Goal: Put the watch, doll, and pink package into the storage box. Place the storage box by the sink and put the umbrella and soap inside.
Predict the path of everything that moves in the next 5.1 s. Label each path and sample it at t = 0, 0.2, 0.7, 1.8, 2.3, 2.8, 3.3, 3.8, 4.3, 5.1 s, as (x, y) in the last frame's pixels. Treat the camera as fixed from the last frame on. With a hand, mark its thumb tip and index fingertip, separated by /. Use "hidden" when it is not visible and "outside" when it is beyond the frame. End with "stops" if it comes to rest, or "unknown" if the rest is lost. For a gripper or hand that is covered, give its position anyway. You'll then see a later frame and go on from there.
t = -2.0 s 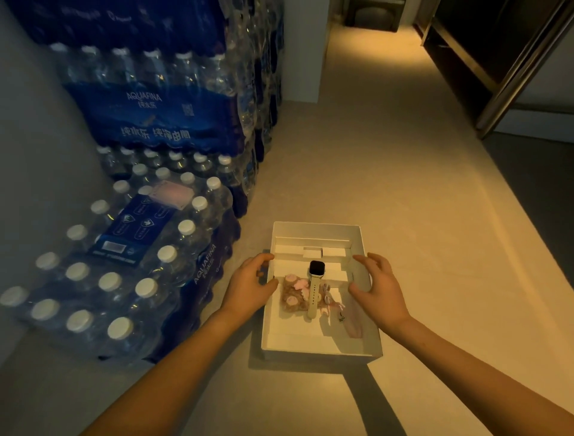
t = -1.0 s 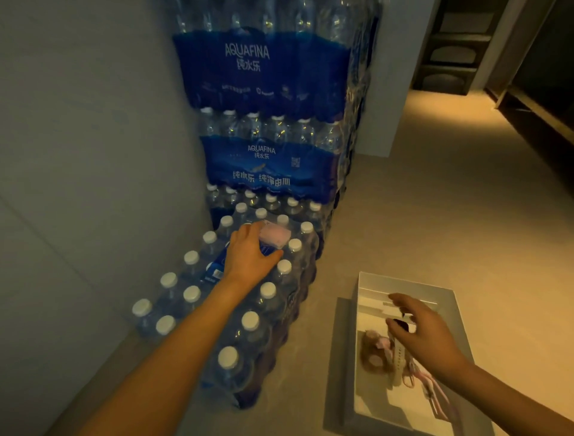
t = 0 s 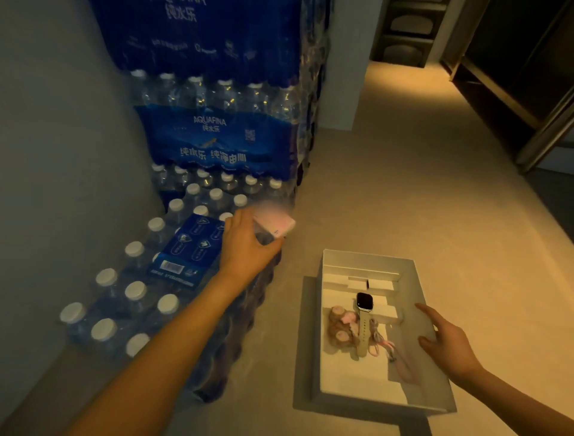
white storage box: (378, 333) (377, 333) (376, 328) (496, 220) hidden hidden hidden hidden hidden hidden
small pink tissue package: (274, 220) (328, 239) (369, 312) hidden hidden hidden hidden hidden hidden hidden
left hand: (283, 236)/(261, 208) (334, 260)/(315, 225) (381, 333)/(362, 289) (359, 228)/(367, 166) unknown
right hand: (418, 339)/(416, 307) (418, 338)/(417, 304) (419, 340)/(418, 301) outside unknown

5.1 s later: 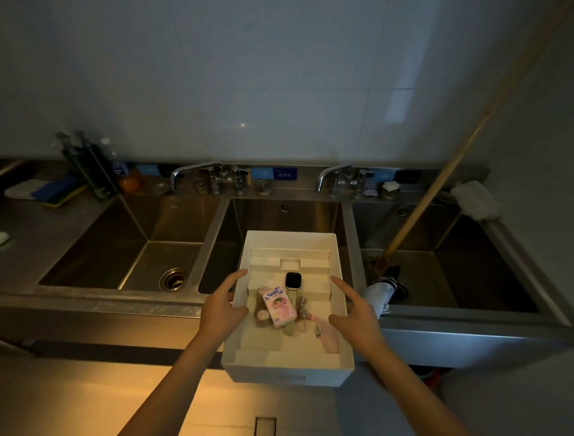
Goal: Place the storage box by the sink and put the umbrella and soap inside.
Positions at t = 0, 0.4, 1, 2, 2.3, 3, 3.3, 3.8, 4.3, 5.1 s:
folded pale blue umbrella: (382, 291) (382, 291) (382, 291) (375, 301) (384, 290) (317, 281) (304, 291) (299, 296) (287, 297) (305, 288)
right hand: (332, 317)/(333, 282) (330, 313)/(330, 280) (330, 305)/(330, 279) (354, 306)/(385, 293) (370, 295)/(396, 285) (313, 297)/(328, 263) (298, 306)/(318, 277) (291, 324)/(316, 290) (314, 284)/(319, 267) (327, 312)/(324, 281)

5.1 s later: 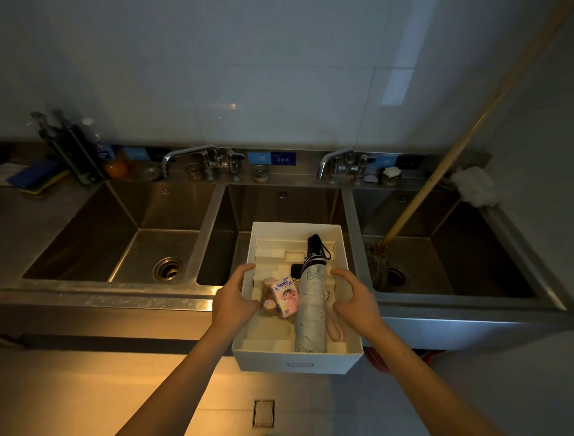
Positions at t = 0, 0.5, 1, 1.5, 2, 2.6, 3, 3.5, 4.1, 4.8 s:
white storage box: (298, 297) (303, 270) (308, 270) (375, 277) (337, 282) (162, 358) outside outside outside outside
left hand: (263, 300)/(254, 265) (262, 273)/(255, 232) (265, 269)/(257, 228) (328, 269)/(328, 229) (291, 286)/(282, 245) (95, 402)/(51, 365) outside outside outside outside
right hand: (334, 304)/(330, 272) (335, 272)/(344, 232) (340, 269)/(351, 230) (416, 281)/(426, 243) (372, 280)/(377, 240) (205, 327)/(190, 287) (31, 430)/(4, 384) outside outside outside

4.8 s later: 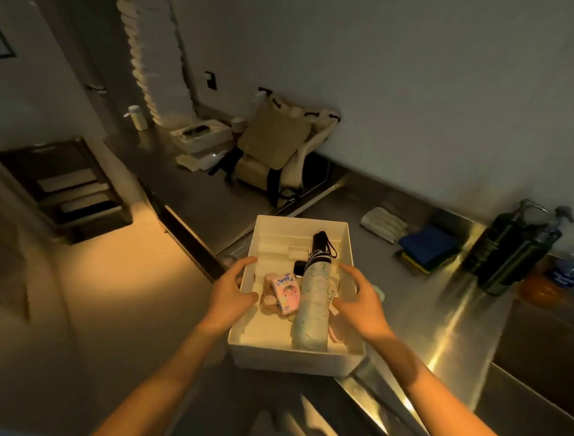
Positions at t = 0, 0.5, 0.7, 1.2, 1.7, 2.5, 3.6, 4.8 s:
white storage box: (299, 294) (302, 244) (305, 246) (312, 242) (316, 245) (316, 244) (315, 243) (291, 228)
pale green soap: (378, 293) (378, 293) (378, 293) (378, 293) (378, 293) (383, 257) (308, 238) (141, 243)
left hand: (259, 297)/(259, 261) (273, 246)/(279, 219) (279, 244)/(283, 221) (290, 237)/(293, 217) (289, 238)/(293, 217) (288, 238)/(293, 217) (288, 239)/(294, 215) (263, 229)/(260, 203)
right hand: (326, 297)/(336, 265) (323, 255)/(341, 235) (326, 258)/(343, 238) (333, 254)/(350, 237) (373, 267)/(387, 255) (370, 260)/(390, 249) (307, 245)/(313, 226) (320, 240)/(322, 212)

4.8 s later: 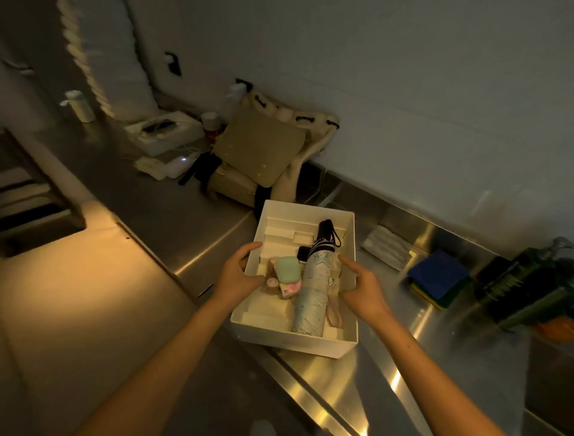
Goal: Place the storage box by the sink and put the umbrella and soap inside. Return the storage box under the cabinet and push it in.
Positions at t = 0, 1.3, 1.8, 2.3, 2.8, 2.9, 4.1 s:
white storage box: (301, 278) (0, 241) (12, 174) (28, 142) (33, 119) (40, 117) (76, 111)
left hand: (266, 278)/(262, 244) outside outside (2, 147)/outside (12, 119)/(11, 103) (20, 117)/(21, 101) (60, 111)/(68, 98)
right hand: (338, 293)/(339, 256) (43, 230)/(40, 198) (38, 166)/(43, 147) (53, 140)/(54, 120) (52, 123)/(60, 108) (58, 122)/(64, 106) (87, 119)/(97, 108)

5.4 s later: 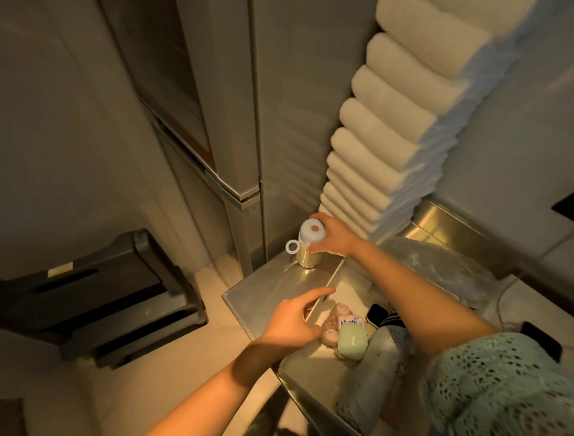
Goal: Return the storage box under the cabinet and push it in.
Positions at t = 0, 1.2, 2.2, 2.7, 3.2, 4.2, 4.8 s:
small cream bottle with blue lid: (310, 243) (406, 288) (363, 275) (365, 284) (376, 294) (383, 298) (383, 298)
left hand: (318, 327)/(335, 291) (323, 332)/(340, 294) (328, 329)/(338, 291) (329, 330)/(340, 292) (329, 329)/(339, 291) (327, 338)/(340, 294) (313, 330)/(338, 298)
right hand: (307, 252)/(309, 224) (402, 303)/(424, 263) (354, 281)/(369, 254) (362, 290)/(383, 266) (378, 304)/(398, 290) (405, 379)/(425, 345) (396, 401)/(413, 353)

